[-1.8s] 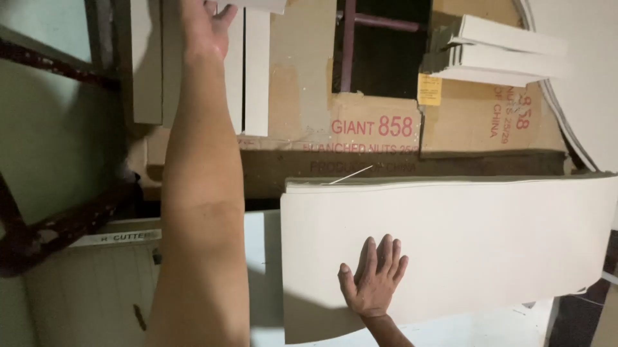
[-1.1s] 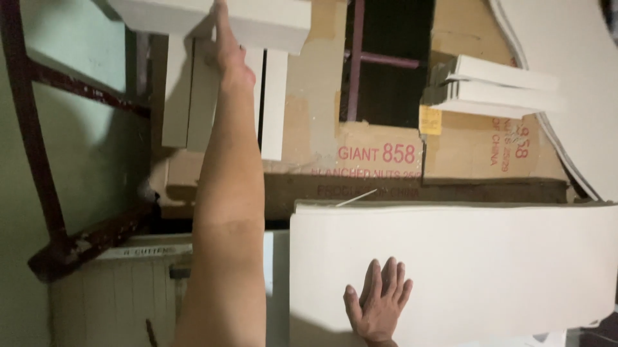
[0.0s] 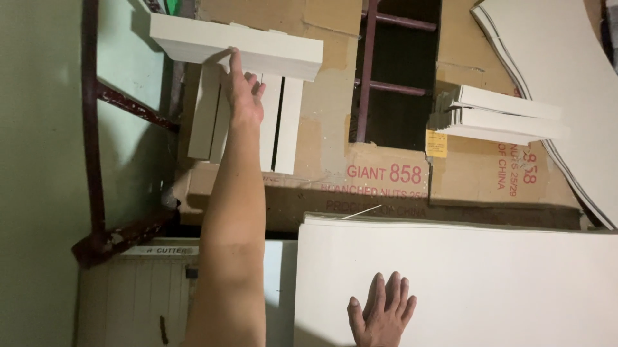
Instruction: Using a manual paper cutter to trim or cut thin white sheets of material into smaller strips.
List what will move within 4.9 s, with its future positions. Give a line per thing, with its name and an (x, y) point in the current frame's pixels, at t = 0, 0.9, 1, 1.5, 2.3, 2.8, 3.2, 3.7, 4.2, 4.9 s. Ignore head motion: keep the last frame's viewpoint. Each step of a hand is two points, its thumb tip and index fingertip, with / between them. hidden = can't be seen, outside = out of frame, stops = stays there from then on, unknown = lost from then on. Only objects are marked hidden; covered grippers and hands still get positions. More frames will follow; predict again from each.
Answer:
large white sheet: (459, 287) (459, 287) (459, 287) (459, 287) (459, 287) (459, 287) (459, 287) (467, 307) outside outside
left hand: (234, 50)/(221, 68) (297, 219)/(291, 200) (304, 254)/(298, 230) outside outside outside outside outside outside outside
right hand: (353, 300)/(381, 276) (352, 306)/(380, 279) (353, 308)/(381, 279) (344, 335)/(372, 304) outside outside outside outside outside outside

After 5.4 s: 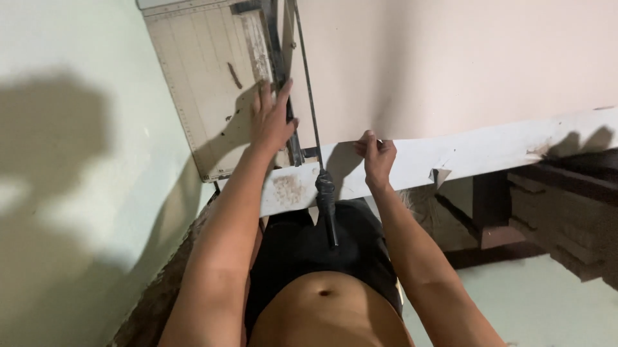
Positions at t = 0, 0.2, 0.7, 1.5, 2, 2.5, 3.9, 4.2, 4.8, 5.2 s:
large white sheet: (454, 64) (452, 67) (440, 64) (446, 47) (449, 89) (435, 64) (452, 54) (444, 54) stops
paper cutter blade arm with black handle: (316, 133) (316, 133) (312, 130) (311, 131) (311, 131) (311, 131) (311, 131) (311, 131) (310, 115) (315, 127)
narrow white strip: hidden hidden hidden (244, 83) (221, 67) (221, 67) hidden hidden hidden hidden
narrow white strip: hidden hidden hidden hidden hidden hidden (230, 77) (213, 68) stops
left hand: (297, 121)/(288, 83) (305, 124)/(293, 72) (300, 125)/(289, 72) (271, 153)/(273, 155) (273, 123)/(279, 107) (301, 129)/(289, 70) (275, 146)/(276, 148) (277, 113)/(272, 94) (296, 128)/(288, 74) (309, 108)/(299, 83)
right hand: (368, 134)/(367, 136) (366, 133)/(363, 136) (304, 203)/(331, 164) (393, 120)/(408, 129) (384, 162)/(396, 161) (366, 132)/(369, 141) (388, 127)/(392, 138) (362, 134)/(365, 136) (320, 185)/(326, 157) (333, 183)/(344, 166)

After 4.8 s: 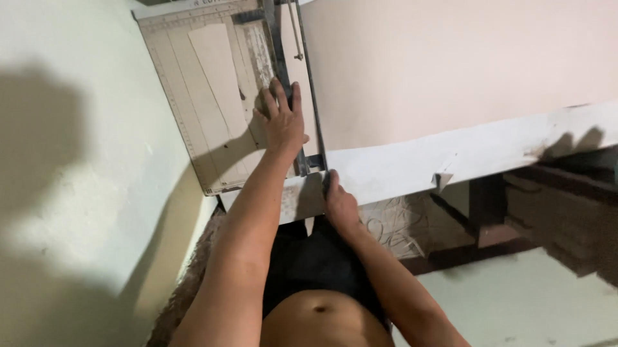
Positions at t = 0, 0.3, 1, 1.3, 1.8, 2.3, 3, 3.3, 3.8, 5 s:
large white sheet: (459, 64) (459, 64) (451, 63) (464, 56) (464, 56) (465, 68) (456, 62) (456, 62) (473, 65) (470, 61)
paper cutter blade arm with black handle: (320, 127) (325, 139) (325, 139) (325, 139) (323, 141) (326, 138) (322, 134) (325, 136) stops
narrow white strip: (302, 77) (303, 77) (221, 73) (221, 73) (221, 73) hidden hidden hidden hidden hidden
narrow white strip: hidden hidden hidden hidden (302, 78) (225, 77) (224, 69) (224, 69) hidden hidden
narrow white strip: hidden hidden hidden hidden hidden hidden hidden (307, 77) (231, 73) (220, 72)
left hand: (304, 140)/(295, 86) (317, 120)/(306, 94) (306, 137)/(299, 86) (303, 137)/(295, 84) (309, 132)/(304, 86) (267, 143)/(268, 130) (301, 137)/(296, 83) (306, 124)/(298, 78) (283, 141)/(283, 135) (315, 130)/(312, 113)
right hand: (329, 197)/(335, 168) (349, 198)/(357, 179) (366, 141)/(366, 145) (344, 177)/(357, 159) (331, 215)/(350, 186) (388, 145)/(390, 151) (322, 215)/(342, 180) (332, 215)/(348, 183) (394, 141)/(395, 147) (362, 194)/(364, 176)

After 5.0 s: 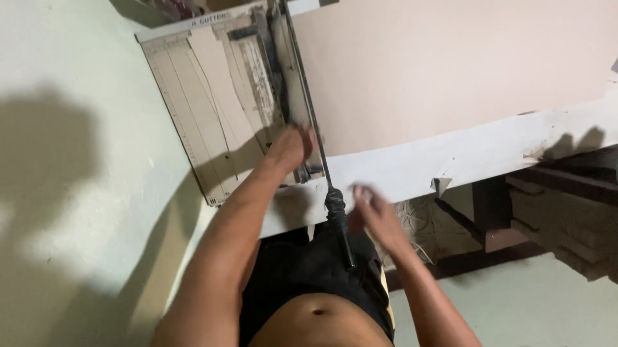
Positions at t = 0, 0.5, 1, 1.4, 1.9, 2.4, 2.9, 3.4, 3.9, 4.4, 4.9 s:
large white sheet: (454, 67) (441, 77) (441, 73) (441, 73) (441, 73) (449, 65) (428, 74) (433, 73) (433, 73) (422, 83) (410, 70)
narrow white strip: (294, 85) (201, 96) (201, 96) (201, 96) (201, 96) (201, 96) (201, 96) (201, 96) (201, 96) hidden hidden
narrow white strip: hidden hidden hidden hidden (300, 89) (257, 102) (220, 88) (220, 88) (220, 88) hidden hidden
narrow white strip: hidden hidden hidden hidden hidden hidden hidden (297, 89) (295, 107) (219, 86) (219, 86)
left hand: (311, 139)/(308, 122) (291, 137)/(290, 107) (299, 141)/(289, 95) (300, 140)/(290, 94) (301, 143)/(288, 93) (291, 170)/(292, 171) (306, 146)/(292, 97) (297, 144)/(287, 94) (312, 148)/(308, 163) (297, 139)/(289, 100) (299, 144)/(290, 93)
right hand: (356, 200)/(359, 182) (367, 149)/(367, 151) (319, 224)/(337, 186) (330, 232)/(346, 187) (327, 212)/(338, 181) (396, 140)/(402, 150) (370, 148)/(368, 152) (323, 213)/(337, 184) (366, 168)/(372, 165) (368, 152)/(369, 155) (321, 223)/(339, 184)

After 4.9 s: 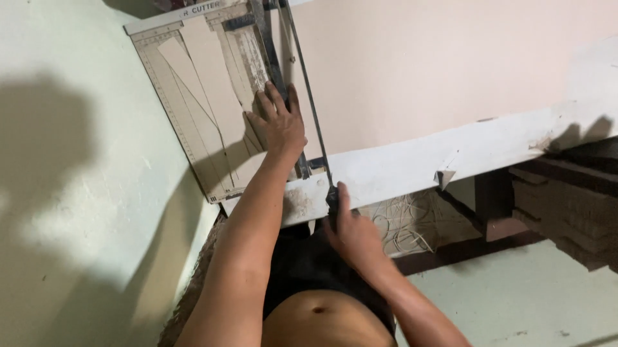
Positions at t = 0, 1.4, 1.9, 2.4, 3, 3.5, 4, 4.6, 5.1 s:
large white sheet: (430, 66) (430, 66) (430, 66) (430, 66) (425, 65) (553, 78) (425, 54) (411, 84) (405, 92)
paper cutter blade arm with black handle: (320, 137) (326, 149) (321, 145) (319, 155) stops
narrow white strip: hidden hidden (298, 85) (250, 88) (217, 78) (217, 78) (215, 88) (216, 94) hidden
left hand: (301, 141)/(290, 88) (300, 140)/(288, 86) (291, 124)/(282, 85) (273, 164)/(271, 171) (241, 115)/(195, 104) (234, 122)/(199, 112) (225, 124)/(200, 113) (248, 149)/(205, 128) (284, 135)/(289, 83)
right hand: (324, 223)/(342, 182) (351, 159)/(353, 163) (331, 214)/(347, 187) (319, 166)/(326, 152) (385, 145)/(379, 145) (602, 9)/outside (567, 5)/outside (372, 157)/(377, 159) (360, 144)/(357, 155)

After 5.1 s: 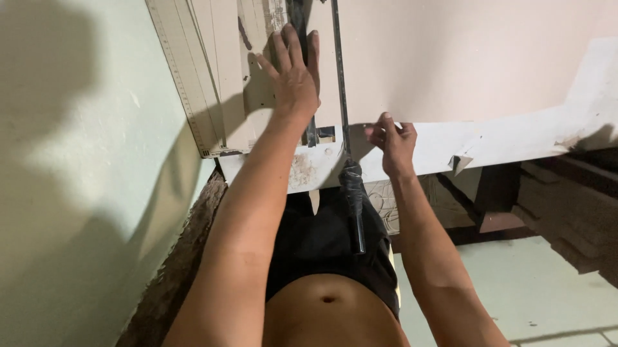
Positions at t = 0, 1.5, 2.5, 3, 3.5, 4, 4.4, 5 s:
large white sheet: (449, 60) (434, 41) (463, 28) (463, 28) (462, 32) (455, 38) (448, 36) (448, 36)
paper cutter blade arm with black handle: (345, 130) (345, 130) (347, 116) (340, 94) (345, 116) (345, 116) (347, 114) (346, 120)
narrow white strip: hidden hidden hidden (326, 32) (269, 33) (226, 13) hidden hidden
left hand: (299, 94)/(314, 29) (307, 99)/(307, 48) (332, 104)/(314, 36) (313, 109)/(314, 40) (286, 131)/(284, 138) (323, 101)/(318, 41) (314, 106)/(312, 39) (314, 113)/(332, 82)
right hand: (384, 115)/(377, 127) (376, 128)/(380, 123) (339, 217)/(374, 164) (337, 186)/(354, 152) (419, 106)/(426, 119) (389, 115)/(386, 120) (316, 213)/(365, 159) (362, 197)/(377, 159)

